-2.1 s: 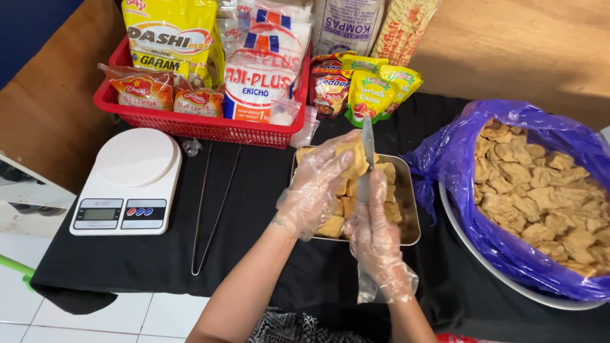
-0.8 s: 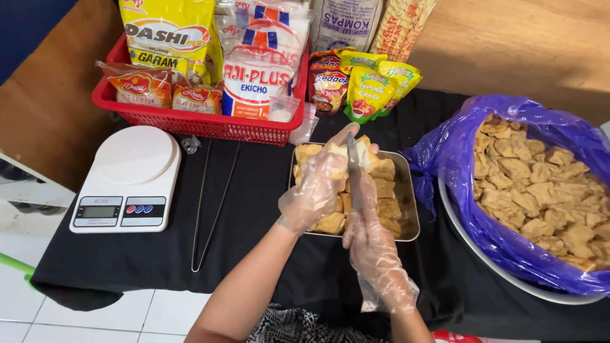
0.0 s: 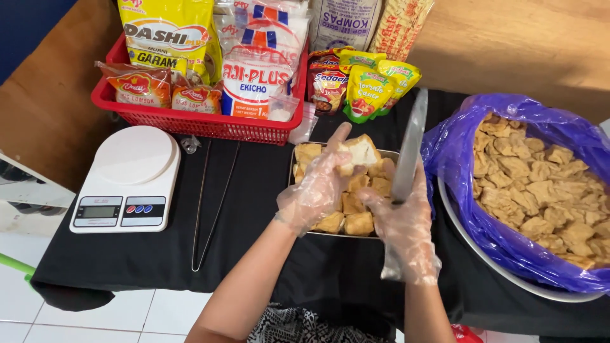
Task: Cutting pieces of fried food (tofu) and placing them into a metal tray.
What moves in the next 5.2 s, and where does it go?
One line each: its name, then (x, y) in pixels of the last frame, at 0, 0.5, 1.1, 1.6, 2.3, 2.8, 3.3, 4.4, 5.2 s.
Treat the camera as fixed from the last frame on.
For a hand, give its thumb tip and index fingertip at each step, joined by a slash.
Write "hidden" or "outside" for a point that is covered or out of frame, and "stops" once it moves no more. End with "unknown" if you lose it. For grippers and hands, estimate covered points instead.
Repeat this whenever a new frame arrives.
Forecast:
kitchen knife with black handle: (407, 162) (405, 142) (341, 169) (330, 172) (353, 163) (526, 176) (570, 203) hidden (420, 140)
fried tofu piece: (356, 154) (366, 163) (332, 197) stops
left hand: (338, 150)/(344, 122) (315, 124)/(327, 114) (249, 125)/(277, 140) (248, 123)/(276, 147) (249, 123)/(276, 150) (255, 122)/(273, 151) (258, 124)/(274, 146) (261, 122)/(275, 131) (344, 170)/(364, 147)
right hand: (350, 187)/(407, 151) (367, 170)/(378, 152) (329, 195)/(341, 186) (324, 194)/(342, 183) (342, 194)/(357, 181) (481, 204)/(490, 192) (528, 224)/(562, 239) unknown

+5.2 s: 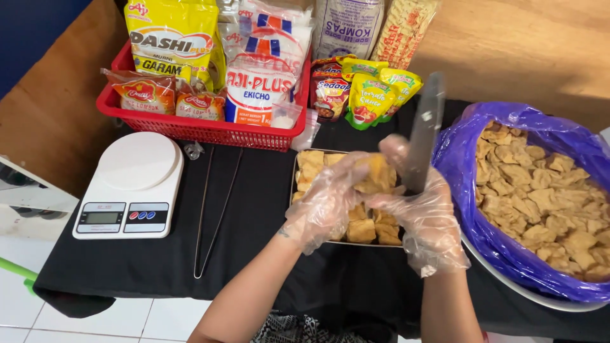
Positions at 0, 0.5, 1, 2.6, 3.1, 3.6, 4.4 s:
kitchen knife with black handle: (421, 148) (459, 167) (376, 156) (346, 193) (365, 184) (348, 199) (379, 198)
fried tofu piece: (375, 173) (342, 157) (331, 138) (335, 153) (364, 167) (338, 153) (345, 156)
left hand: (346, 177)/(365, 153) (335, 160)/(351, 165) (328, 129)/(319, 124) (336, 146)/(352, 136) (365, 167)/(374, 154) (350, 153)/(352, 132) (332, 153)/(349, 130)
right hand: (373, 188)/(395, 141) (407, 159)/(420, 136) (378, 195)/(394, 159) (360, 231)/(357, 200) (360, 229)/(376, 190) (350, 242)/(359, 204) (384, 234)/(391, 197)

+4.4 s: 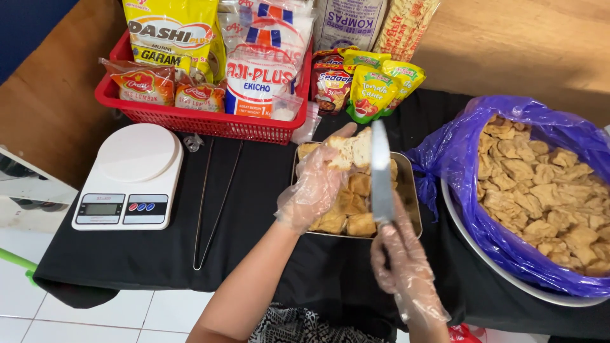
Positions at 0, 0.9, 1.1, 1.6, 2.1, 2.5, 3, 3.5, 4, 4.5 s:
kitchen knife with black handle: (382, 193) (392, 137) (412, 129) (413, 121) (356, 127) (367, 127) (449, 133) (547, 163) (509, 175) (584, 156)
fried tofu piece: (349, 151) (364, 163) (370, 159) (383, 164) (363, 159) (363, 162) (363, 167) stops
fried tofu piece: hidden hidden hidden hidden hidden hidden hidden hidden (501, 208) (520, 189)
left hand: (335, 148)/(353, 125) (310, 184)/(346, 143) (303, 156)/(336, 127) (283, 129)/(301, 136) (290, 126)/(304, 140) (285, 128)/(308, 138) (297, 127)/(291, 152) (295, 127)/(284, 151) (294, 128)/(284, 150) (301, 127)/(302, 151)
right hand: (387, 230)/(395, 193) (354, 177)/(373, 166) (374, 163)/(388, 160) (390, 165)/(393, 158) (367, 162)/(365, 154) (368, 161)/(369, 154) (431, 160)/(435, 167) (520, 192)/(528, 191) (502, 213)/(506, 217) (510, 190)/(538, 197)

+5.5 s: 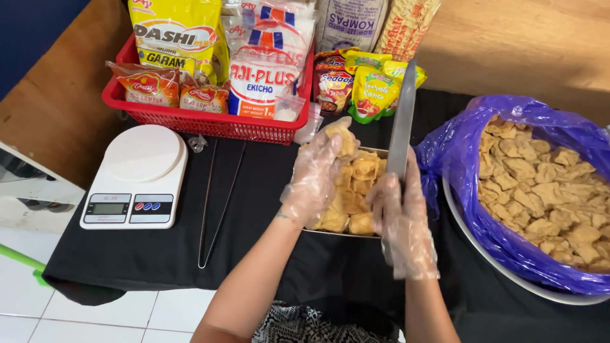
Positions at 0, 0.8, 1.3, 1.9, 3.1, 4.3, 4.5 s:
kitchen knife with black handle: (399, 145) (361, 199) (390, 171) (358, 190) (371, 203) (426, 146) (433, 133)
fried tofu piece: (341, 141) (344, 144) (375, 163) (352, 153) (348, 156) (382, 167) (388, 170)
left hand: (340, 136)/(342, 118) (344, 139)/(354, 126) (380, 168)/(385, 149) (353, 147)/(362, 138) (338, 149)/(359, 129) (333, 157)/(352, 136) (315, 135)/(337, 121)
right hand: (387, 182)/(395, 160) (357, 238)/(376, 203) (374, 219)/(402, 187) (355, 224)/(373, 188) (377, 234)/(384, 195) (372, 176)/(405, 154) (394, 171)/(416, 142)

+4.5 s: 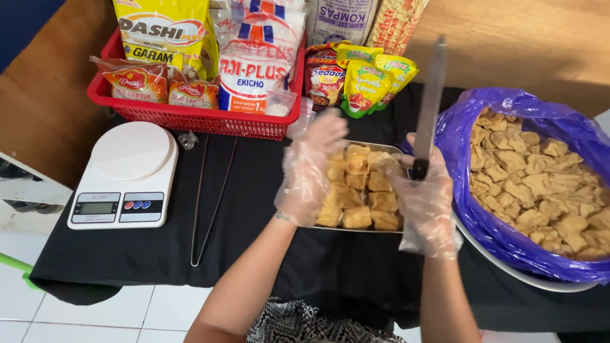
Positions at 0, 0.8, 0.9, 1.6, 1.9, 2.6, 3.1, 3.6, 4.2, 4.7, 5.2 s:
kitchen knife with black handle: (427, 126) (378, 139) (405, 131) (416, 171) (415, 170) (501, 121) (499, 126) (531, 112) (402, 113) (394, 121) (374, 157)
fried tofu piece: (383, 164) (360, 176) stops
fried tofu piece: hidden hidden hidden hidden hidden hidden (485, 164) (477, 145) (365, 147) (360, 151) (334, 134)
left hand: (310, 129)/(331, 115) (275, 128)/(297, 147) (276, 127)/(298, 147) (278, 126)/(281, 154) (277, 124)/(277, 153) (278, 125)/(287, 146) (280, 126)/(287, 148) (328, 137)/(335, 126) (366, 156)/(360, 130) (370, 161)/(366, 129) (337, 133)/(330, 110)
right hand: (388, 165)/(410, 135) (366, 166)/(375, 138) (388, 158)/(394, 138) (405, 192)/(398, 179) (401, 190)/(396, 192) (480, 159)/(488, 153) (474, 160)/(498, 162) (470, 147)/(486, 142) (372, 146)/(376, 152) (368, 155)/(373, 143) (378, 190)/(391, 156)

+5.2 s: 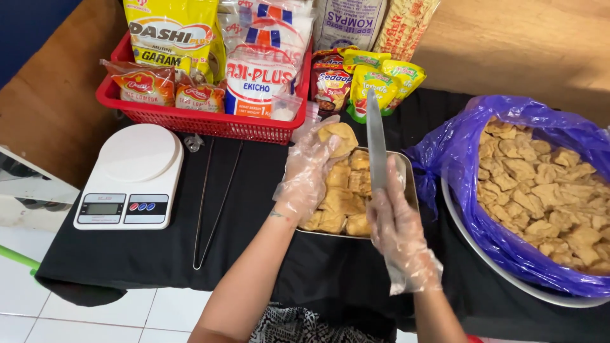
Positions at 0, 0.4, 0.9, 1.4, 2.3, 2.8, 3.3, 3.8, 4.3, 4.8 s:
kitchen knife with black handle: (377, 162) (370, 183) (378, 173) (371, 158) (359, 185) (365, 183) (371, 184) (420, 163) (415, 150) (390, 156)
fried tofu piece: (337, 139) (343, 142) (359, 156) (358, 160) (357, 153) (361, 160) (360, 161) (358, 165) (379, 168) (378, 189)
left hand: (341, 138)/(334, 115) (342, 138)/(343, 122) (367, 151)/(363, 133) (369, 156)/(362, 151) (358, 152)/(345, 126) (360, 169)/(363, 137) (354, 160)/(366, 136) (352, 156)/(365, 132) (319, 144)/(336, 135) (291, 133)/(302, 137)
right hand: (381, 196)/(394, 162) (377, 221)/(387, 184) (367, 210)/(392, 177) (365, 192)/(386, 156) (355, 223)/(366, 188) (361, 212)/(379, 178) (371, 204)/(386, 177) (373, 191)/(403, 168) (370, 173)/(395, 156) (377, 188)/(383, 170)

